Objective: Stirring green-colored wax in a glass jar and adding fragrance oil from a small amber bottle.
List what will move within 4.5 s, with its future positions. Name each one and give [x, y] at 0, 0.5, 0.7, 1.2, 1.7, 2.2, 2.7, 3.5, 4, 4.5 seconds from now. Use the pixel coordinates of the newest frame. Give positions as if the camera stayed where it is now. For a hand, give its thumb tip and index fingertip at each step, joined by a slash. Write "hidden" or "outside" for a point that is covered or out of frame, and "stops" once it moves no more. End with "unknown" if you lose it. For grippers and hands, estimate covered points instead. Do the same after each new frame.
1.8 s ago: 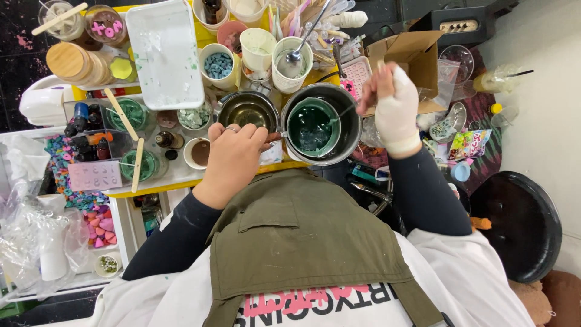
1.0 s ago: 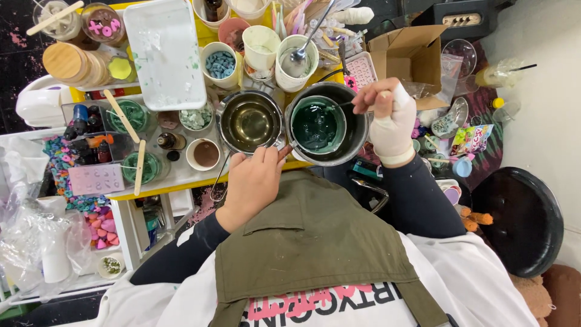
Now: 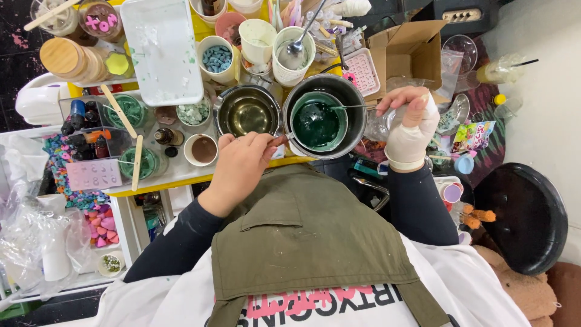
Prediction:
thin metal stirring spoon: [363, 106] [362, 111] [356, 112] [350, 121] [343, 122] [346, 119] [345, 119] [345, 120] [351, 118] [330, 141]
left hand: [275, 149]/[272, 143] [267, 135]/[268, 128] [267, 134]/[267, 126] [266, 132]/[266, 125] [264, 133]/[265, 126] [270, 134]/[267, 128] stops
right hand: [425, 102]/[398, 104] [420, 106]/[395, 110] [397, 108]/[379, 115] [379, 123]/[367, 123] [365, 114]/[351, 119] [364, 109]/[346, 110] [370, 105]/[347, 115] [369, 105]/[347, 118] [372, 105]/[353, 102] [341, 138]/[338, 140]

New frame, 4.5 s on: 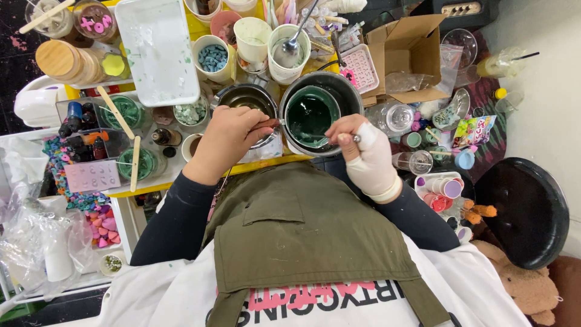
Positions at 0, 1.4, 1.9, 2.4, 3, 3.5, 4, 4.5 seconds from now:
thin metal stirring spoon: [329, 137] [355, 131] [348, 105] [320, 120] [288, 105] [308, 75] [340, 105] [325, 124]
left hand: [272, 132]/[266, 125] [273, 129]/[271, 123] [270, 129]/[270, 121] [270, 130]/[266, 124] [265, 128]/[263, 124] [264, 126]/[263, 124] [263, 125]/[264, 121] [264, 119]/[262, 121]
right hand: [339, 134]/[336, 136] [366, 126]/[363, 128] [349, 90]/[350, 90] [330, 109]/[324, 112] [273, 90]/[275, 97] [312, 45]/[308, 52] [351, 84]/[346, 95] [329, 133]/[335, 121]

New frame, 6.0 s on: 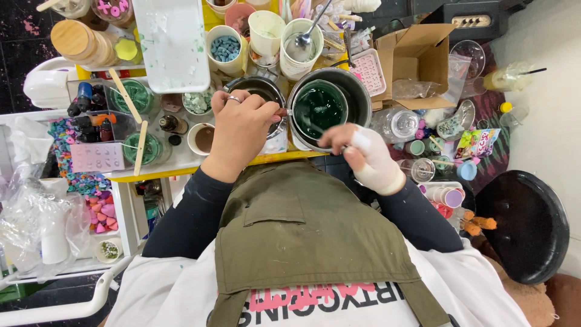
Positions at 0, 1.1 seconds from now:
thin metal stirring spoon: [325, 134] [356, 108]
right hand: [346, 150]/[338, 151] [407, 97]/[387, 101]

